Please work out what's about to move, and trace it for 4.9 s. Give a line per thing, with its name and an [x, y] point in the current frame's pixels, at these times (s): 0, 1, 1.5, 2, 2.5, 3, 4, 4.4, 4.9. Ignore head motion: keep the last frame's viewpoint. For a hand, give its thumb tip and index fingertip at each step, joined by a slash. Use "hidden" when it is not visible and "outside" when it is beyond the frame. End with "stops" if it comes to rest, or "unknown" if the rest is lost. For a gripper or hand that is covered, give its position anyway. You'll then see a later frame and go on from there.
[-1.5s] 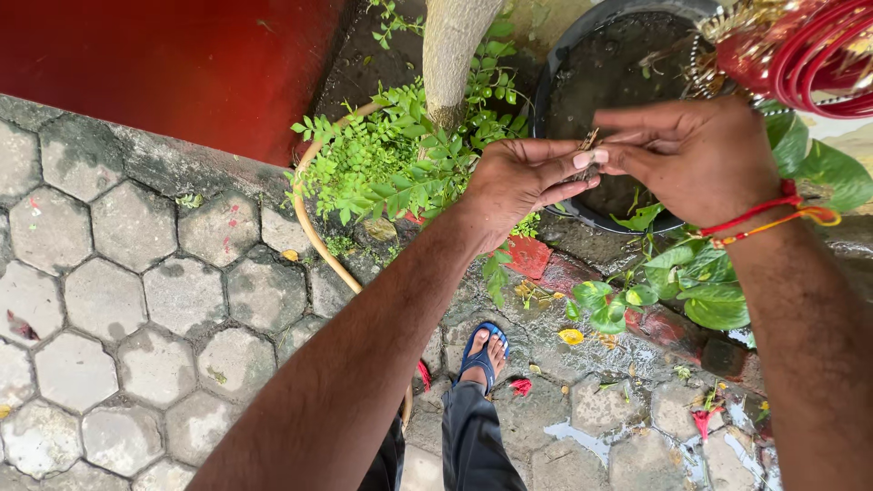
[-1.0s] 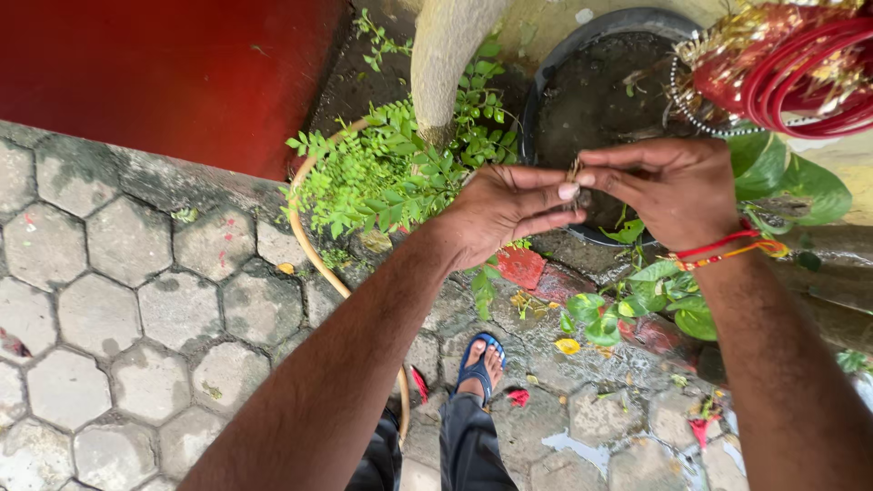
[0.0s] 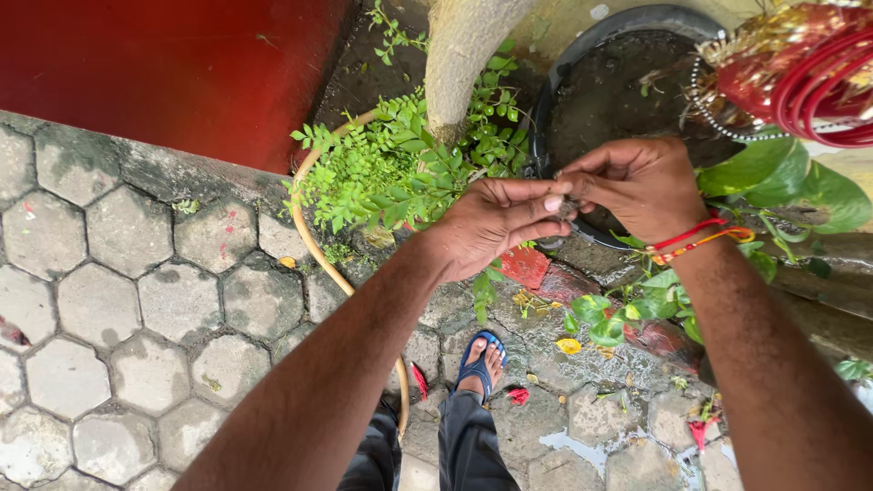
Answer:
bunch of small thin sticks: [566, 206] [552, 189] [540, 174] [562, 197] [548, 188] [546, 196] [547, 205] [536, 204] [354, 171]
left hand: [551, 200]/[570, 191] [546, 189]/[558, 188] [535, 177]/[544, 171] [558, 204]/[570, 196] [548, 195]/[557, 188] [542, 205]/[548, 197] [541, 215]/[551, 208] [531, 216]/[547, 205] [352, 178]/[363, 171]
right hand: [567, 176]/[565, 170] [563, 139]/[566, 119] [604, 123]/[604, 121] [587, 194]/[585, 180] [582, 157]/[590, 86] [581, 144]/[580, 78] [613, 228]/[609, 212] [610, 168]/[611, 169] [411, 223]/[408, 219]

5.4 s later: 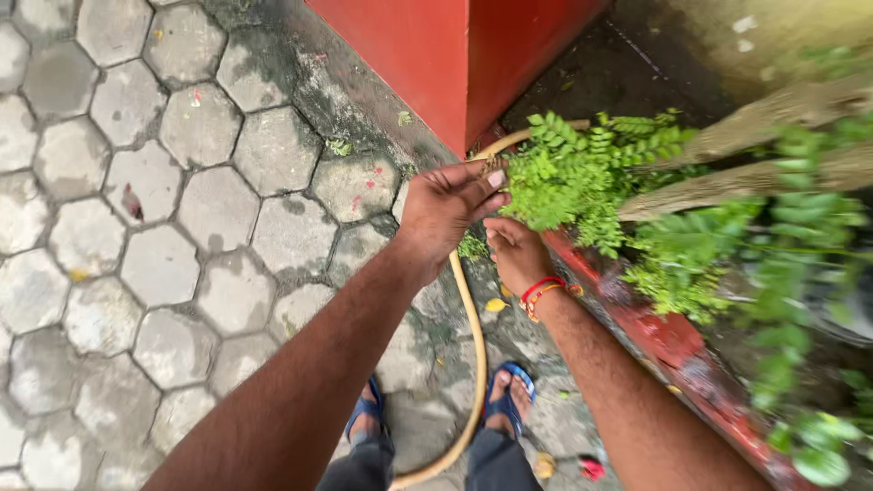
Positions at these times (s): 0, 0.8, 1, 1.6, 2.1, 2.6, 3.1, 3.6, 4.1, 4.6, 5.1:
bunch of small thin sticks: [495, 168] [464, 169] [494, 170] [569, 142] [557, 136] [546, 131] [549, 125] [549, 119] [549, 113] hidden hidden
tan garden hose: [461, 280] [450, 262] [510, 286] [714, 400] [717, 416] [720, 423] [701, 415] stops
left hand: [495, 177]/[504, 171] [461, 178]/[473, 167] [489, 183]/[504, 172] [564, 140]/[580, 135] [560, 137]/[582, 135] [544, 116]/[554, 144] [557, 110]/[568, 127] [567, 118]/[588, 127] [566, 106]/[583, 112] [575, 107]/[587, 112] [568, 110]/[588, 101]
right hand: [492, 231]/[486, 224] [471, 203]/[464, 213] [518, 222]/[511, 202] [710, 289]/[694, 260] [691, 285]/[674, 256] [712, 294]/[693, 234] [703, 290]/[687, 224] [690, 285]/[673, 227] [692, 287]/[679, 230] [701, 285]/[688, 231] [696, 289]/[677, 233]

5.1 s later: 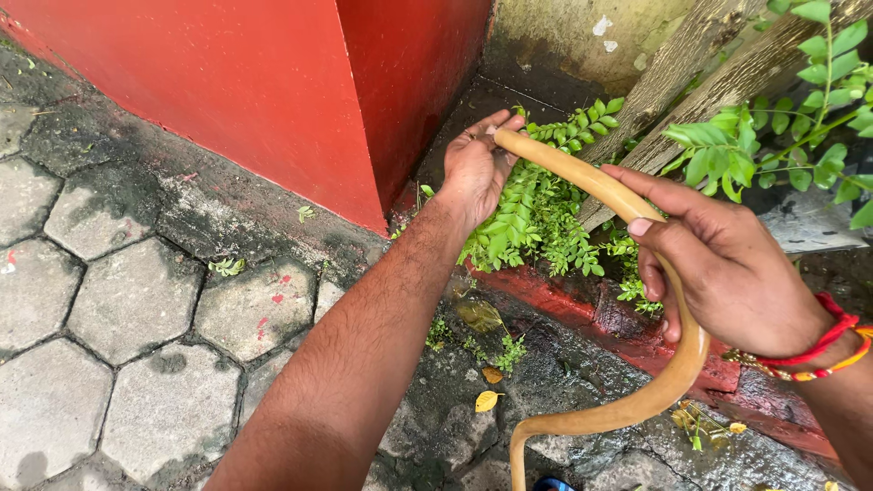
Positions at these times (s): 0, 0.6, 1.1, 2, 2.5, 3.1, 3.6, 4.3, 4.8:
tan garden hose: [693, 344] [704, 348] [713, 350] [737, 346] [733, 343] [719, 336] [716, 336] [702, 335] [673, 344]
left hand: [491, 123]/[507, 113] [477, 117]/[489, 141] [468, 101]/[491, 134] [513, 113]/[517, 144] [487, 131]/[505, 132] [480, 105]/[494, 131] [489, 112]/[518, 109] [480, 121]/[511, 115] [464, 110]/[480, 135]
right hand: [643, 222]/[609, 180] [654, 229]/[621, 183] [652, 233]/[618, 189] [683, 221]/[632, 177] [683, 218]/[636, 171] [665, 217]/[635, 171] [663, 220]/[635, 173] [651, 221]/[619, 174] [623, 231]/[597, 179]

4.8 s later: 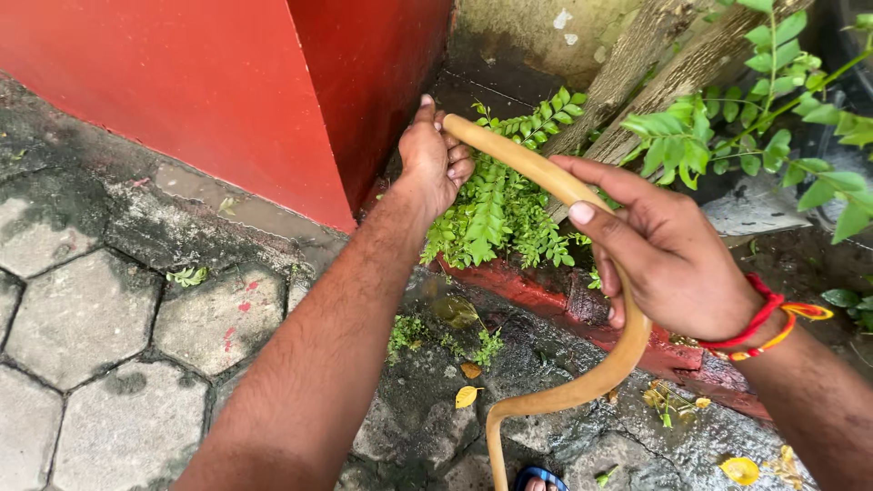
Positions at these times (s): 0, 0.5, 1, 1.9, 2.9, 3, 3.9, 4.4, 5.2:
tan garden hose: [636, 330] [648, 326] [659, 314] [647, 313] [400, 249] [394, 255] [386, 258] [376, 260] [375, 256]
left hand: [423, 101]/[441, 126] [443, 103]/[461, 108] [444, 112]/[476, 91] [445, 93]/[457, 111] [478, 92]/[482, 143] [477, 98]/[479, 147] [478, 97]/[480, 151] [475, 109]/[470, 163] [464, 109]/[462, 162]
right hand: [582, 219]/[554, 167] [590, 215]/[561, 164] [605, 199]/[581, 156] [610, 207]/[582, 154] [517, 83]/[504, 75] [506, 82]/[497, 78] [502, 64]/[496, 83] [496, 95]/[506, 103] [489, 71]/[479, 95]

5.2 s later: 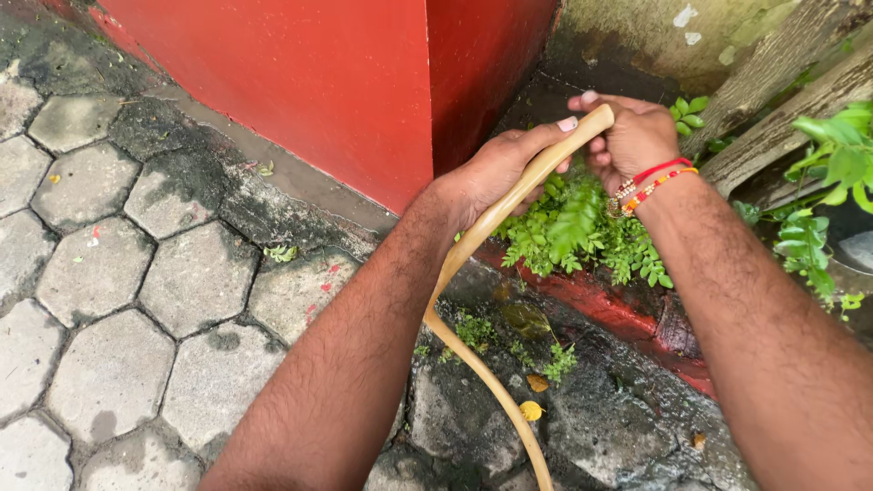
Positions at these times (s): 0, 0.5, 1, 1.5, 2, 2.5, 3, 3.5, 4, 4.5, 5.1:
bunch of small thin sticks: hidden hidden hidden [515, 145] [533, 148] [540, 159] [530, 153] [519, 159] [514, 157] [526, 152] hidden
tan garden hose: [460, 254] [480, 254] [510, 254] [646, 319] [679, 331] [679, 324] [683, 323] [634, 319] [585, 304] [589, 295] [586, 293]
left hand: [566, 122]/[555, 174] [565, 119]/[569, 159] [570, 116]/[591, 148] [502, 130]/[525, 123] [514, 122]/[546, 125] [526, 133]/[549, 132] [515, 120]/[526, 135] [496, 106]/[505, 124] [490, 101]/[495, 122] [499, 114]/[509, 128] [512, 121]/[529, 138]
right hand: [592, 89]/[579, 111] [585, 102]/[575, 118] [590, 107]/[573, 123] [592, 138]/[564, 126] [577, 148]/[550, 148] [584, 138]/[556, 145] [587, 152]/[562, 153] [563, 174]/[553, 152] [539, 184]/[558, 148] [548, 176]/[580, 137] [551, 184]/[577, 145]

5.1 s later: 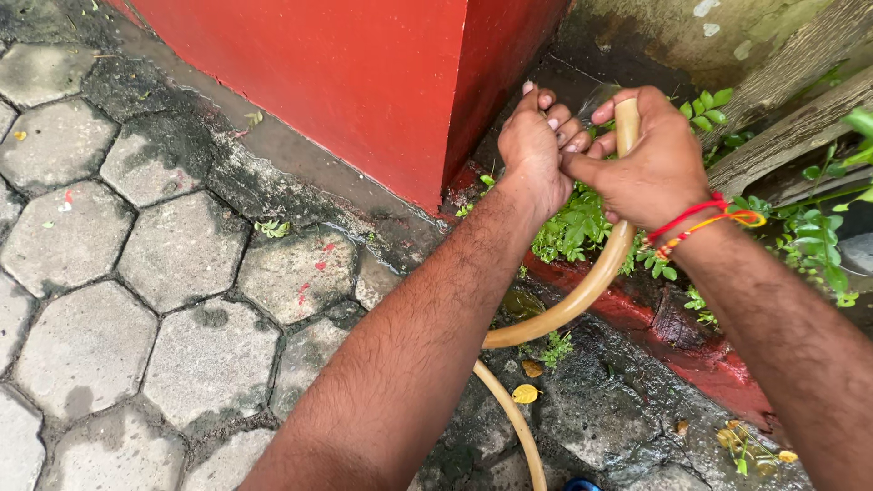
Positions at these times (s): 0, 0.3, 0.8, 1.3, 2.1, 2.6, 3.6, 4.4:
bunch of small thin sticks: hidden hidden hidden hidden hidden hidden [615, 134] [617, 152]
tan garden hose: [597, 280] [653, 306] [758, 322] [804, 332] [743, 325] [678, 309] [664, 294] [654, 300]
left hand: [528, 86]/[546, 106] [535, 79]/[550, 112] [647, 98]/[655, 124] [712, 126]/[692, 148] [597, 75]/[643, 89] [585, 79]/[619, 110] [578, 79]/[666, 65] [600, 86]/[674, 79]
right hand: [570, 160]/[603, 117] [633, 121]/[601, 140] [704, 86]/[679, 159] [760, 98]/[717, 149] [711, 133]/[705, 123] [651, 171]/[691, 137] [643, 154]/[692, 119] [633, 165]/[663, 136]

